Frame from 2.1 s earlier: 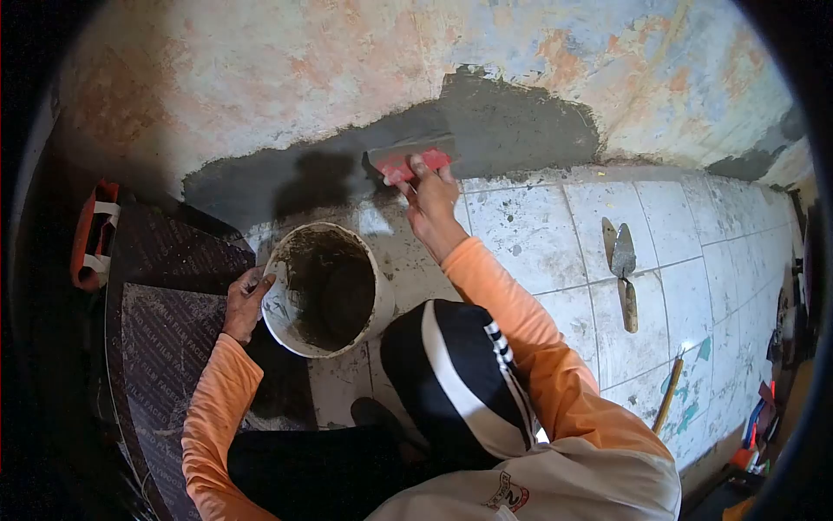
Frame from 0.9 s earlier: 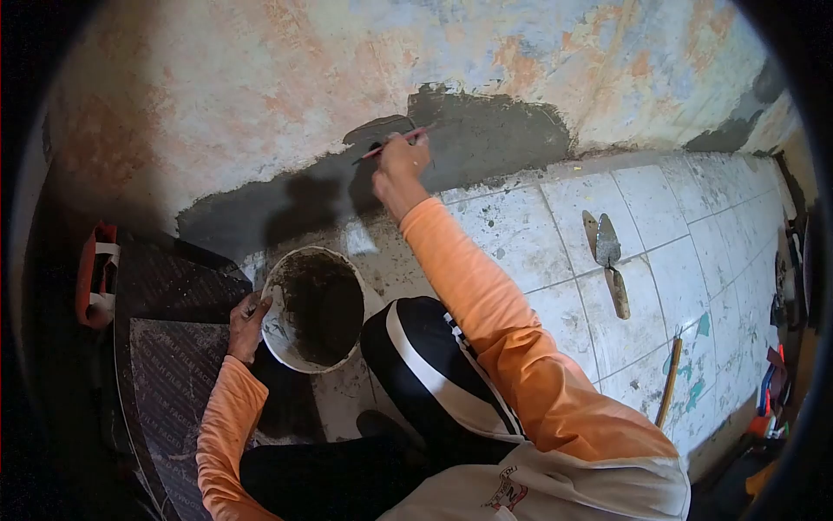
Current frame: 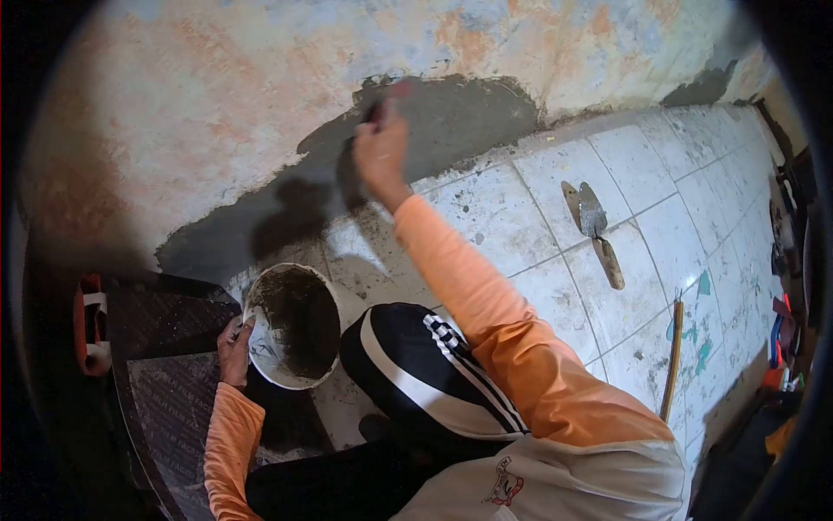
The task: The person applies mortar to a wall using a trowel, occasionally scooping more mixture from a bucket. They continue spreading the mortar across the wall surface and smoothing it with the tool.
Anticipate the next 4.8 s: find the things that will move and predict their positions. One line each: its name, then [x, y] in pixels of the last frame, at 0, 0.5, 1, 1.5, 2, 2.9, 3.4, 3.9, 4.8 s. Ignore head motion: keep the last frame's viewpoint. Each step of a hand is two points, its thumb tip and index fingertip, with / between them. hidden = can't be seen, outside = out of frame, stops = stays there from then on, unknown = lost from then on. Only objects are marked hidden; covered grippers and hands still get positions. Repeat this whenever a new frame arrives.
red plastic plastering spreader: [385, 100] [464, 145] [335, 144] [341, 181] [355, 171] [378, 173] [379, 139] [324, 134] [506, 136]
right hand: [373, 120]/[383, 111] [461, 150]/[460, 145] [321, 172]/[345, 140] [337, 186]/[336, 179] [357, 199]/[350, 184] [400, 198]/[372, 180] [399, 165]/[367, 151] [347, 169]/[314, 155] [520, 172]/[522, 145]

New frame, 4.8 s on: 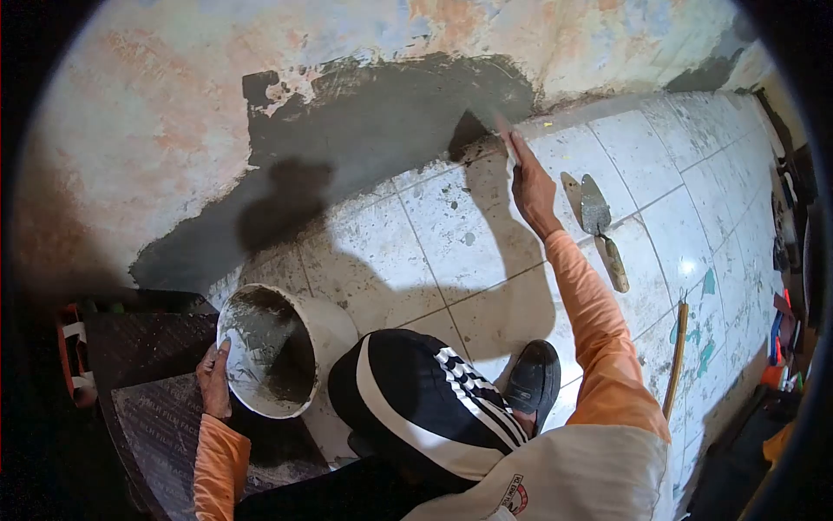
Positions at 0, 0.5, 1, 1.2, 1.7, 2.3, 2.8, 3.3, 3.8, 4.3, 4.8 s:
red plastic plastering spreader: [500, 124] [396, 105] [455, 104] [352, 102] [433, 110] [436, 101] [311, 193] [365, 132] [336, 120] [369, 157] [433, 152]
right hand: [515, 165]/[518, 134] [395, 132]/[397, 116] [452, 114]/[450, 110] [346, 137]/[349, 133] [431, 125]/[430, 120] [433, 131]/[435, 120] [329, 210]/[329, 205] [382, 149]/[380, 136] [356, 125]/[355, 117] [387, 158]/[382, 153] [452, 151]/[442, 146]

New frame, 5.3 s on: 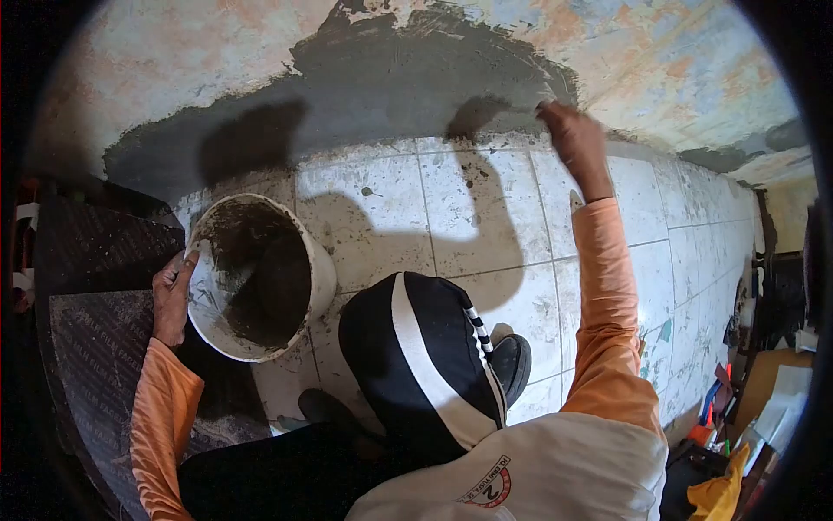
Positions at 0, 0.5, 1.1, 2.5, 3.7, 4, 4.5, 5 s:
red plastic plastering spreader: [527, 111] [483, 132] [504, 87] [534, 133] [488, 139] [489, 124] [530, 70] [510, 109]
right hand: [549, 114]/[541, 109] [497, 145]/[490, 134] [530, 97]/[517, 83] [557, 146]/[548, 136] [499, 154]/[493, 147] [500, 134]/[495, 125] [555, 75]/[545, 68] [535, 114]/[524, 108]

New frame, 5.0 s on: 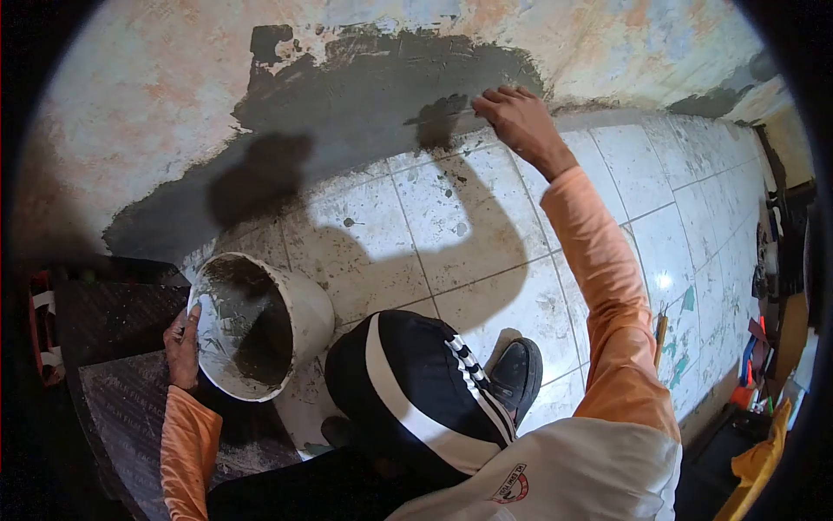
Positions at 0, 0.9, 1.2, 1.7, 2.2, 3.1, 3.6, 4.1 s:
red plastic plastering spreader: [459, 109] [316, 46] [271, 289] [285, 335] hidden hidden [324, 366] [261, 267]
white mortar bucket: [255, 326] [251, 321] [275, 318] [304, 348] [316, 385] [282, 408] [286, 405] [274, 412]
left hand: [195, 311]/[202, 305] [193, 311]/[199, 305] [210, 302]/[208, 286] [241, 329]/[238, 301] [267, 359]/[256, 340] [273, 369]/[267, 357] [225, 390]/[228, 378] [219, 426]/[223, 415]
right hand: [486, 108]/[473, 105] [347, 41]/[340, 23] [284, 269]/[267, 242] [299, 325]/[292, 318] [322, 341]/[308, 326] [343, 361]/[330, 358] [338, 358]/[335, 348] [280, 280]/[273, 262]

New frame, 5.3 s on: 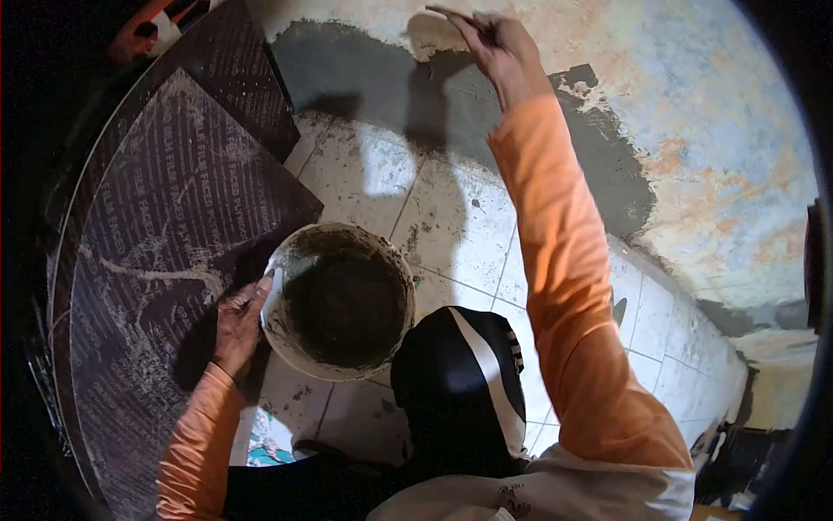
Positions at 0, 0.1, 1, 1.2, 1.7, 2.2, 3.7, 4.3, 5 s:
red plastic plastering spreader: [458, 17] [473, 63] [464, 77] [486, 87] [565, 138] [450, 89] [508, 77] [608, 187] [475, 95]
left hand: [269, 285]/[275, 282] [266, 284]/[276, 281] [269, 279]/[278, 277] [266, 278]/[276, 277] [268, 277]/[279, 276] [270, 278]/[277, 280] [272, 268]/[278, 268] [271, 270]/[276, 271] [269, 274]/[275, 271]
right hand: [484, 11]/[472, 7] [489, 60]/[473, 53] [478, 107]/[476, 94] [507, 121]/[494, 105] [577, 176]/[563, 155] [467, 125]/[448, 109] [530, 117]/[522, 105] [612, 217]/[603, 196] [496, 128]/[490, 119]

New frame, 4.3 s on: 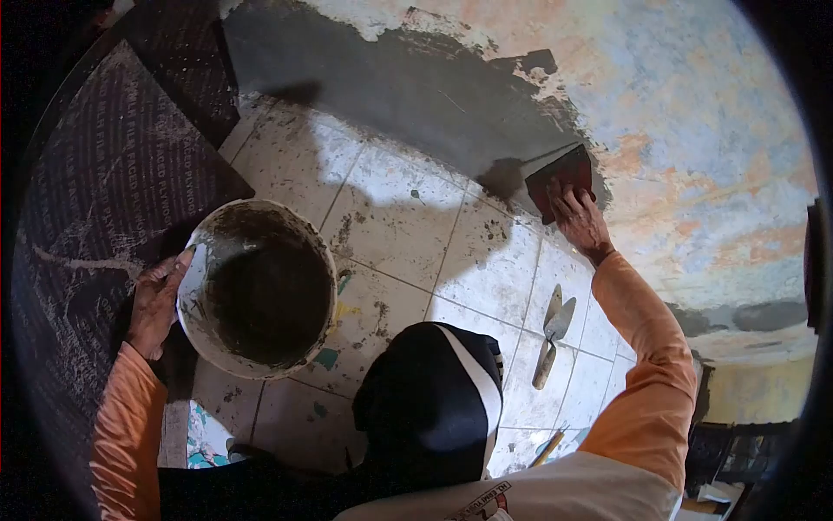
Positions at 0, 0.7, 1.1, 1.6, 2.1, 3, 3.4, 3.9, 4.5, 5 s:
red plastic plastering spreader: [560, 181] [423, 79] [507, 124] [567, 180] [602, 256] [564, 169] [504, 205] [526, 94] [428, 210] hidden
white mortar bucket: [256, 289] [257, 290] [254, 292] [253, 293] [256, 293] [261, 290] [271, 280] [260, 282] [275, 284] [319, 301]
left hand: [187, 257]/[195, 260] [184, 262]/[194, 260] [185, 261]/[192, 264] [183, 261]/[187, 265] [185, 254]/[190, 259] [190, 262]/[195, 264] [197, 243]/[205, 240] [189, 248]/[199, 247] [210, 233]/[209, 223] [288, 236]/[284, 223]
right hand: [563, 212]/[553, 190] [441, 113]/[437, 104] [520, 168]/[509, 154] [568, 212]/[563, 199] [602, 271]/[604, 253] [585, 177]/[584, 172] [514, 216]/[509, 210] [545, 99]/[534, 90] [467, 219]/[462, 195] [318, 278]/[295, 251]

